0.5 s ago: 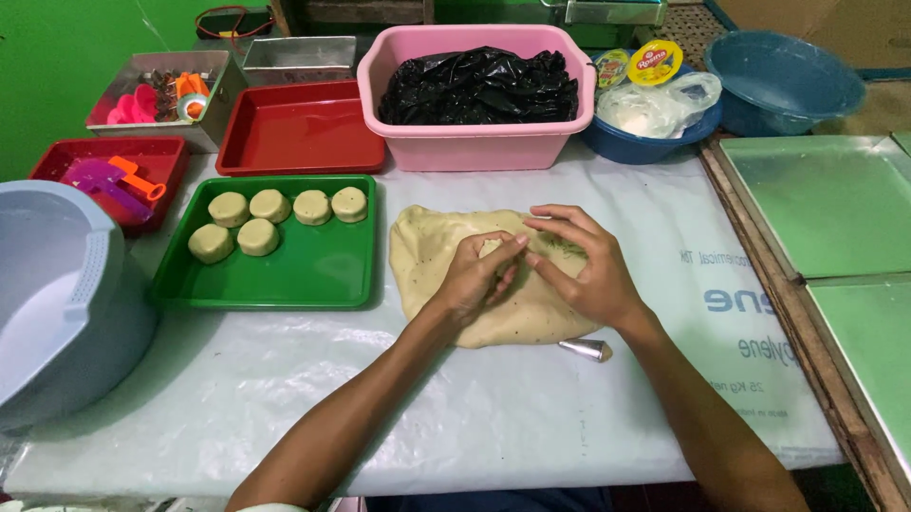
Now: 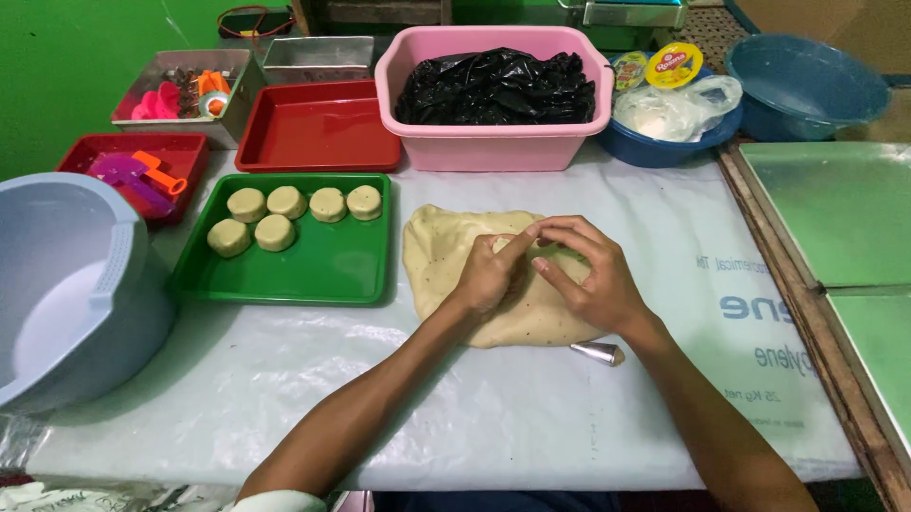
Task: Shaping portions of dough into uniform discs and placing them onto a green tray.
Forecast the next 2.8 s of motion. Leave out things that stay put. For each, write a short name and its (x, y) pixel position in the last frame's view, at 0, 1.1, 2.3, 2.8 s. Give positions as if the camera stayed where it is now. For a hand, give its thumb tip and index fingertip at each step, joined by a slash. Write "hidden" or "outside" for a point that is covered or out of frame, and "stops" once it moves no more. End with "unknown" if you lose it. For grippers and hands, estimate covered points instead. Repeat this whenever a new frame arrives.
small dough portion: (505, 247) (509, 251) (531, 263) (522, 253)
left hand: (541, 228)/(520, 272) (529, 226)/(540, 250) (481, 218)/(545, 236) (490, 203)/(531, 220)
right hand: (533, 263)/(533, 238) (552, 243)/(546, 221) (510, 285)/(509, 230) (516, 256)/(503, 246)

